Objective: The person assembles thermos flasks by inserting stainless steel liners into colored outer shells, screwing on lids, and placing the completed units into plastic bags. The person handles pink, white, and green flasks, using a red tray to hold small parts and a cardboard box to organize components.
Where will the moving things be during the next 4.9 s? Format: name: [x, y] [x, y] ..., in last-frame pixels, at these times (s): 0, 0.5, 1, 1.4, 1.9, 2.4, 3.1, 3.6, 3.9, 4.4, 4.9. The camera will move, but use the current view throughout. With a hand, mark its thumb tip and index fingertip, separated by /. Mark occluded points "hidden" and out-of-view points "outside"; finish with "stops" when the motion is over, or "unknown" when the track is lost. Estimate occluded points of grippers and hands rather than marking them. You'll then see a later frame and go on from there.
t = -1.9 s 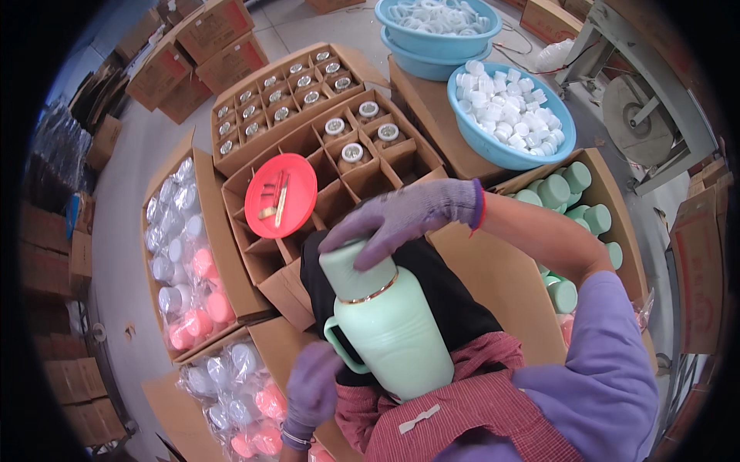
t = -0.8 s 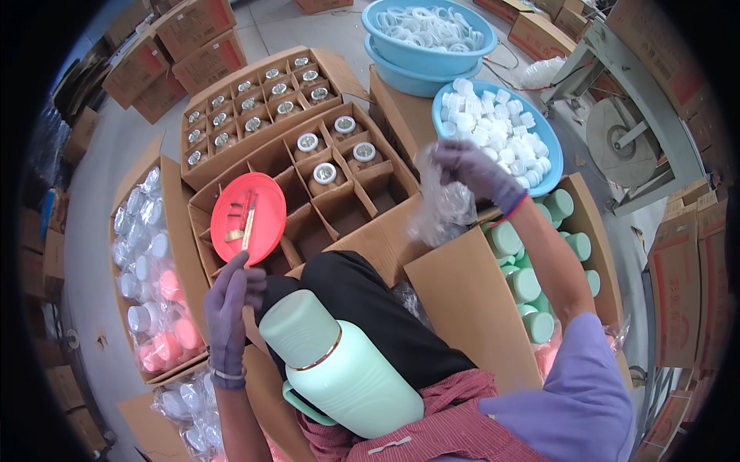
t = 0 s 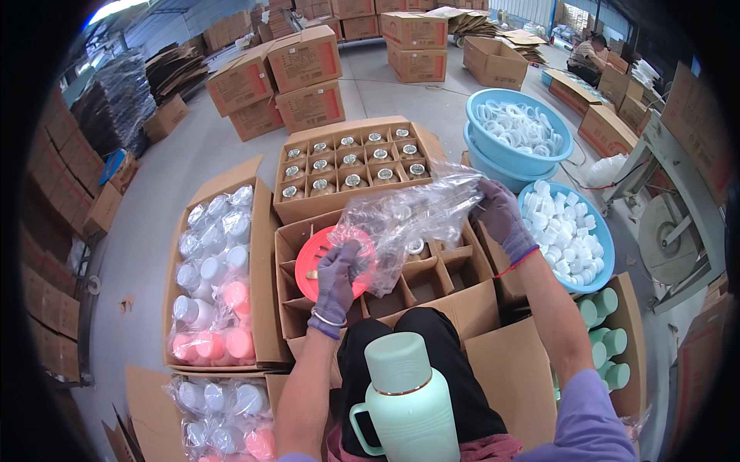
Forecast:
mint green thermos flask: [408, 407] [408, 407] [408, 407] [428, 425] [585, 384] [633, 394] [619, 406] stops
clear plastic bag: [405, 222] [407, 264] [402, 318] [413, 407] [586, 387] [635, 397] [624, 406] [625, 397] stops
mint green thermos shell with handle: [608, 378] [608, 378] [608, 378] [608, 378] [608, 378] [608, 378] [608, 378] [601, 375] [624, 368] [441, 293] [417, 384]
mint green cup lid: [619, 375] [619, 375] [619, 375] [619, 375] [619, 375] [619, 375] [619, 375] [613, 372] [651, 352] [526, 322] [565, 244]
left hand: [351, 248]/[355, 243] [365, 281]/[365, 268] [353, 429]/[344, 393] outside outside [466, 435]/[475, 419] [461, 434]/[470, 421] [460, 432]/[467, 421] [477, 426]/[484, 412] [377, 310]/[401, 282] [369, 316]/[389, 323]
right hand: [484, 182]/[478, 178] [403, 296]/[408, 286] [451, 396]/[455, 388] [495, 441]/[493, 426] [615, 375]/[608, 367] [624, 409]/[626, 406] [597, 430]/[597, 432] [590, 381]/[585, 380] [623, 378]/[625, 373] [572, 428]/[632, 329] [555, 270]/[576, 231]

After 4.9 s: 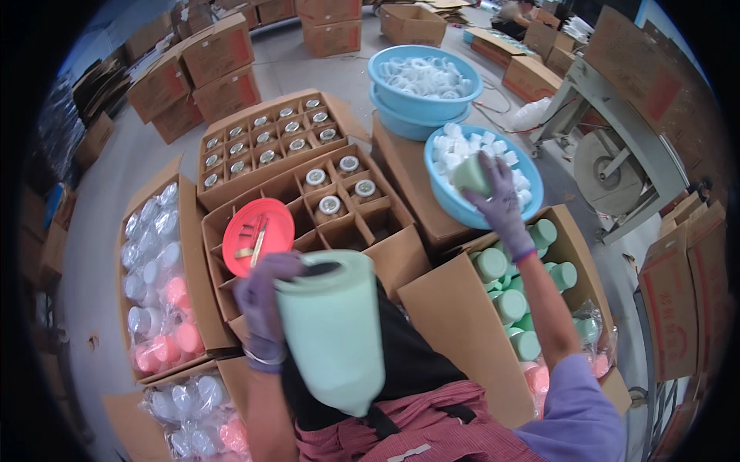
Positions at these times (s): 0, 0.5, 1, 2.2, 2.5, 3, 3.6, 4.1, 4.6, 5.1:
mint green thermos shell with handle: [332, 331] [339, 362] [335, 360] [325, 348] [325, 348] [325, 348] [339, 364] [339, 374] [339, 372] [340, 385]
mint green cup lid: [472, 176] [488, 196] stops
green base cap with black center: [324, 271] [329, 312] [326, 312] [268, 231] [249, 228] [252, 230] [229, 295] [235, 302] [310, 311] [311, 339]
silver thermos liner: [330, 208] [330, 208] [330, 208] [330, 208] [327, 211] [310, 190] [302, 275] [309, 334] hidden hidden
left hand: [269, 269]/[295, 276] [234, 332]/[275, 310] [254, 334]/[270, 307] [265, 241]/[261, 226] [239, 246]/[246, 224] [257, 245]/[285, 225] [276, 286]/[275, 261] [226, 324]/[225, 304] [290, 335]/[305, 307] [286, 339]/[302, 320]
right hand: [467, 203]/[482, 162] [373, 293]/[362, 261] [363, 303]/[336, 264] [331, 228]/[334, 210] [331, 215]/[333, 193] [320, 212]/[317, 175] [335, 247]/[328, 194] [311, 307]/[320, 301] [346, 288]/[326, 289] [349, 335]/[325, 325]

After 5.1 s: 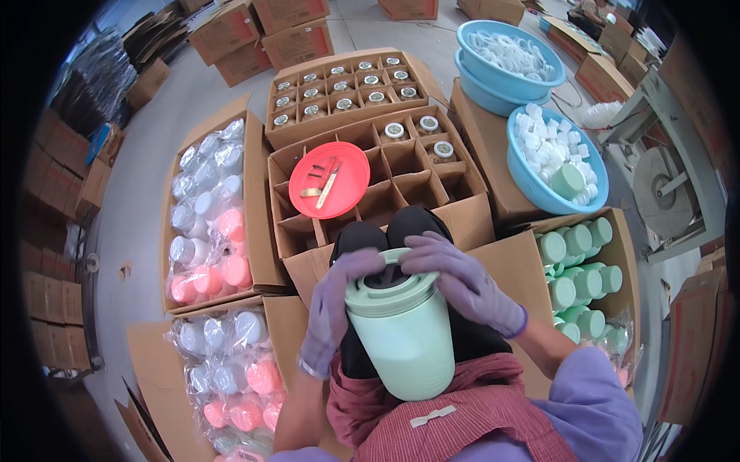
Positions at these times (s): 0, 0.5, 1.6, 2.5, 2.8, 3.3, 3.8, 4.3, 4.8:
mint green thermos shell with handle: [405, 335] [454, 344] [463, 318] [390, 384] [395, 355] [395, 335] [391, 346] [387, 354] [329, 238]
green base cap with black center: [391, 281] [495, 289] [510, 269] [386, 356] [389, 302] [386, 274] [383, 298] [384, 305] hidden
left hand: [363, 277]/[381, 261] [407, 374]/[407, 347] [402, 321]/[406, 305] [369, 348]/[360, 342] [390, 288]/[379, 283] [372, 261]/[385, 248] [375, 281]/[386, 273] [355, 352]/[348, 332] [299, 275]/[313, 283]
right hand: [434, 281]/[410, 267] [499, 301]/[493, 277] [486, 244]/[469, 244] [390, 290]/[368, 292] [411, 272]/[402, 253] [406, 236]/[373, 219] [361, 276]/[350, 236] [521, 157]/[531, 141] [495, 194]/[497, 161]

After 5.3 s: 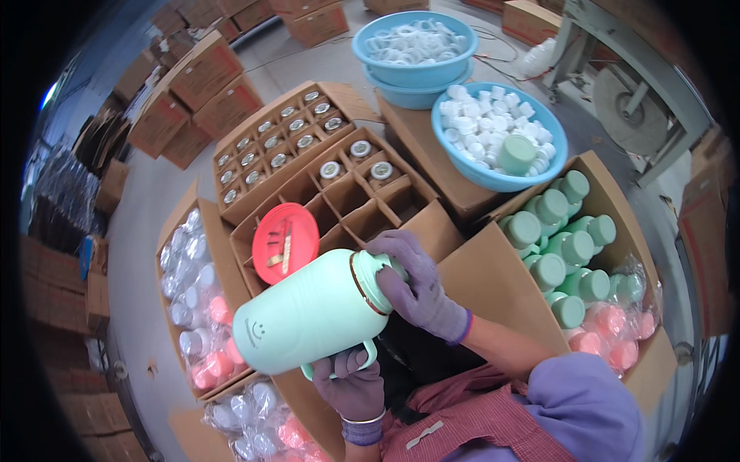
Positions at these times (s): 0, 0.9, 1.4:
mint green thermos shell with handle: [314, 312] [290, 308] [395, 372]
mint green cup lid: [516, 155] [394, 250] [339, 308]
left hand: [317, 360]/[326, 351] [333, 352]/[337, 352] [336, 405]/[333, 380]
right hand: [375, 280]/[372, 247] [397, 254]/[377, 215] [401, 299]/[385, 278]

